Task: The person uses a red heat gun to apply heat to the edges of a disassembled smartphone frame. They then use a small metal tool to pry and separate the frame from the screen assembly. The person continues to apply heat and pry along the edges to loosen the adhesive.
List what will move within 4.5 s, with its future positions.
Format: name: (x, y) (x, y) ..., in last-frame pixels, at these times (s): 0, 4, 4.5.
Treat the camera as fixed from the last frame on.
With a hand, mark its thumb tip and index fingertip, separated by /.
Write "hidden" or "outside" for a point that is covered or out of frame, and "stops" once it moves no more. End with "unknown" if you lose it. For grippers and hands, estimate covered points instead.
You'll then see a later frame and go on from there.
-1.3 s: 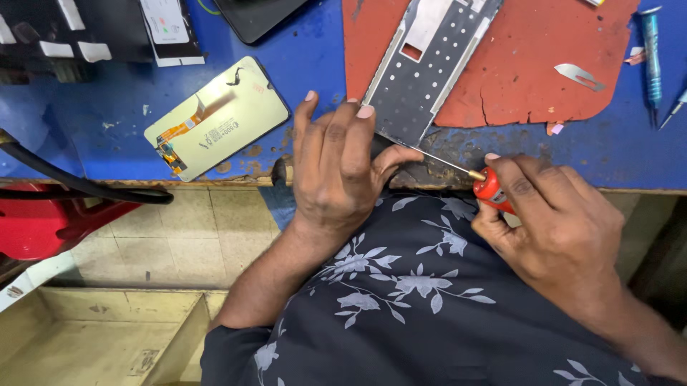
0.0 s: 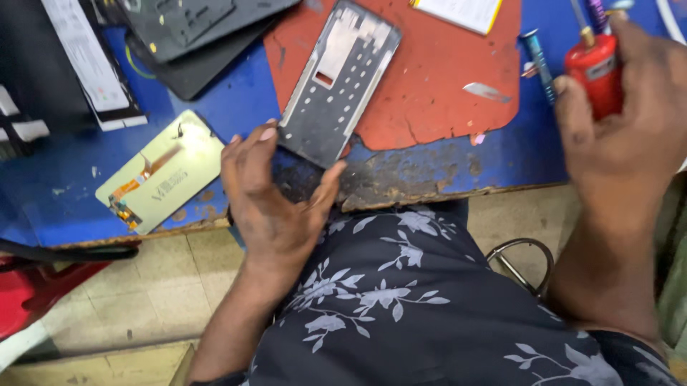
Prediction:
black and silver phone frame: (338, 84) (367, 110) (367, 110)
right hand: (579, 101)/(618, 43) (422, 128)/(414, 120) (351, 214)/(355, 183)

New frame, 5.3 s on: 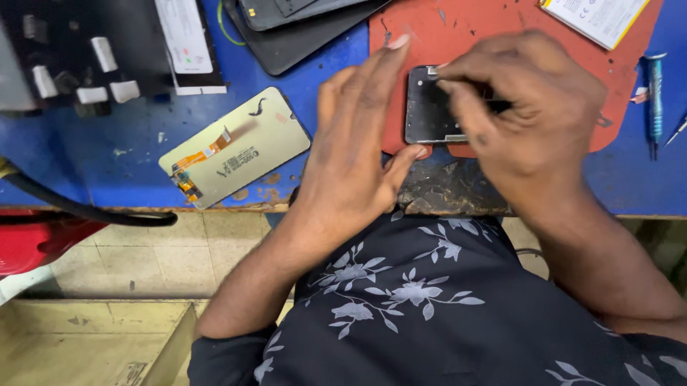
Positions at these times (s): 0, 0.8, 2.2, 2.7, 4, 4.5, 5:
black and silver phone frame: (478, 105) (477, 116) (477, 117) (478, 118) (498, 113) stops
small thin metal blade: (437, 79) (426, 86) (430, 89) (427, 94) (422, 105) (425, 104) (418, 119)
left hand: (421, 153)/(398, 57) (411, 156)/(407, 87) (414, 154)/(409, 106) (411, 155)/(410, 109) (408, 153)/(404, 128) stops
right hand: (468, 87)/(458, 73) (454, 97)/(450, 85) (448, 98)/(449, 87) (454, 102)/(450, 92) (451, 108)/(447, 98) (447, 109)/(446, 103) (440, 116)/(442, 109)

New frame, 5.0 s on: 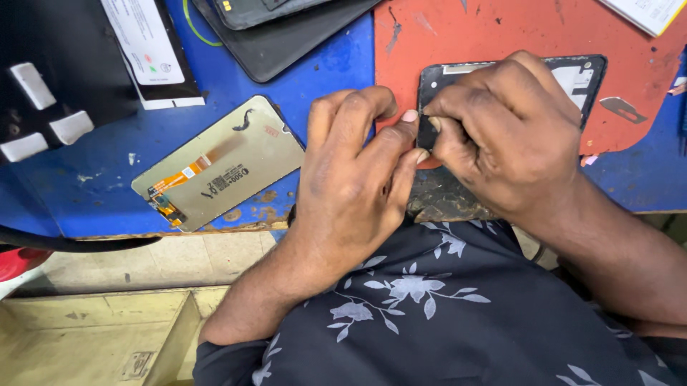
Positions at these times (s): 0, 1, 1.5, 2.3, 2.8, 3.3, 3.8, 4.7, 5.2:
small thin metal blade: (423, 114) (423, 121) (423, 116) (424, 124) (423, 137) (426, 125) (420, 143) (422, 135) (418, 135)
right hand: (447, 107)/(450, 102) (443, 117)/(443, 112) (442, 115)/(444, 111) (439, 119)/(441, 114) (443, 127)/(441, 121) (441, 125)/(447, 120) (442, 141)/(444, 133) (437, 130)/(437, 124) (436, 133)/(438, 126)

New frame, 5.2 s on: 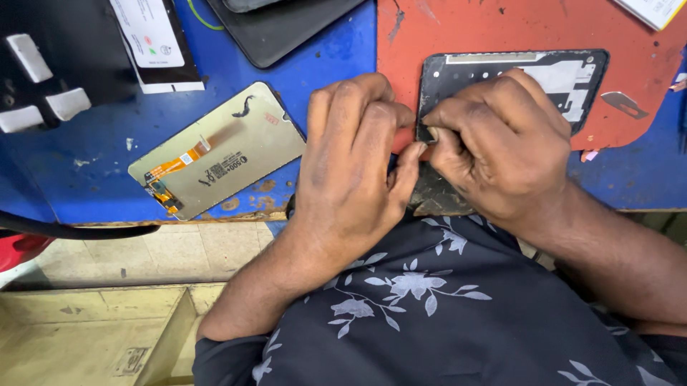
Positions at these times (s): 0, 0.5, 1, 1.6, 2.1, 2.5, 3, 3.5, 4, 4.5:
black and silver phone frame: (511, 91) (505, 94) (509, 96) (509, 96) (509, 96) (509, 96) (518, 104) (517, 106) (506, 101) (511, 97)
small thin metal blade: (423, 125) (418, 141) (419, 134) (422, 140) (421, 146) (441, 128) (468, 102) (462, 87) (439, 108) (430, 112)
left hand: (414, 148)/(407, 115) (412, 148)/(395, 110) (399, 156)/(392, 112) (376, 154)/(382, 120) (378, 153)/(385, 124) (387, 159)/(405, 122) (441, 157)/(437, 138) (361, 160)/(374, 133) (420, 155)/(404, 64) (422, 151)/(413, 52)
right hand: (441, 124)/(443, 116) (433, 137)/(436, 129) (433, 131)/(434, 123) (437, 135)/(438, 127) (440, 145)/(436, 134) (457, 122)/(462, 117) (487, 102)/(493, 103) (479, 105)/(482, 84) (460, 115)/(462, 102) (442, 115)/(453, 101)

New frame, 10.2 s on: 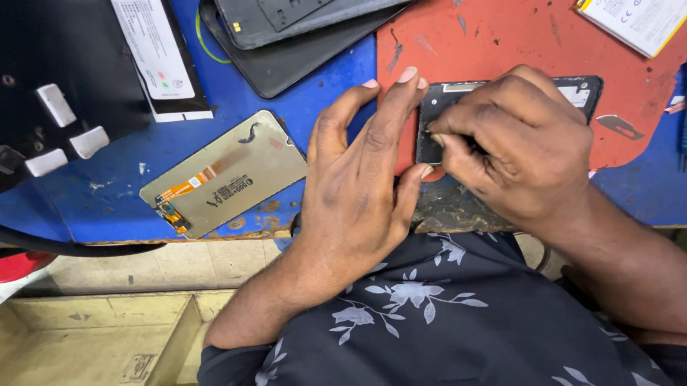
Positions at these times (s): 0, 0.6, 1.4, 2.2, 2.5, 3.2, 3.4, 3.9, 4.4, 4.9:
black and silver phone frame: (506, 117) (506, 119) (506, 117) (508, 118) (493, 126) (450, 167) (448, 145) (463, 99) stops
small thin metal blade: (426, 132) (427, 138) (423, 144) (424, 147) (470, 138) (566, 84) (514, 70) (472, 32) stops
left hand: (419, 165)/(407, 77) (418, 166)/(409, 76) (415, 166)/(402, 82) (397, 171)/(405, 75) (426, 181)/(409, 83) (493, 102)/(473, 52) (478, 86)/(470, 27) (471, 77)/(467, 3) (478, 71)/outside (477, 72)/outside
right hand: (440, 128)/(450, 118) (439, 137)/(446, 127) (433, 145)/(440, 135) (435, 146)/(441, 138) (496, 138)/(503, 127) (585, 98)/(597, 88) (547, 77)/(547, 69) (501, 44)/(503, 34) (497, 45)/(501, 36) (491, 49)/(499, 38)

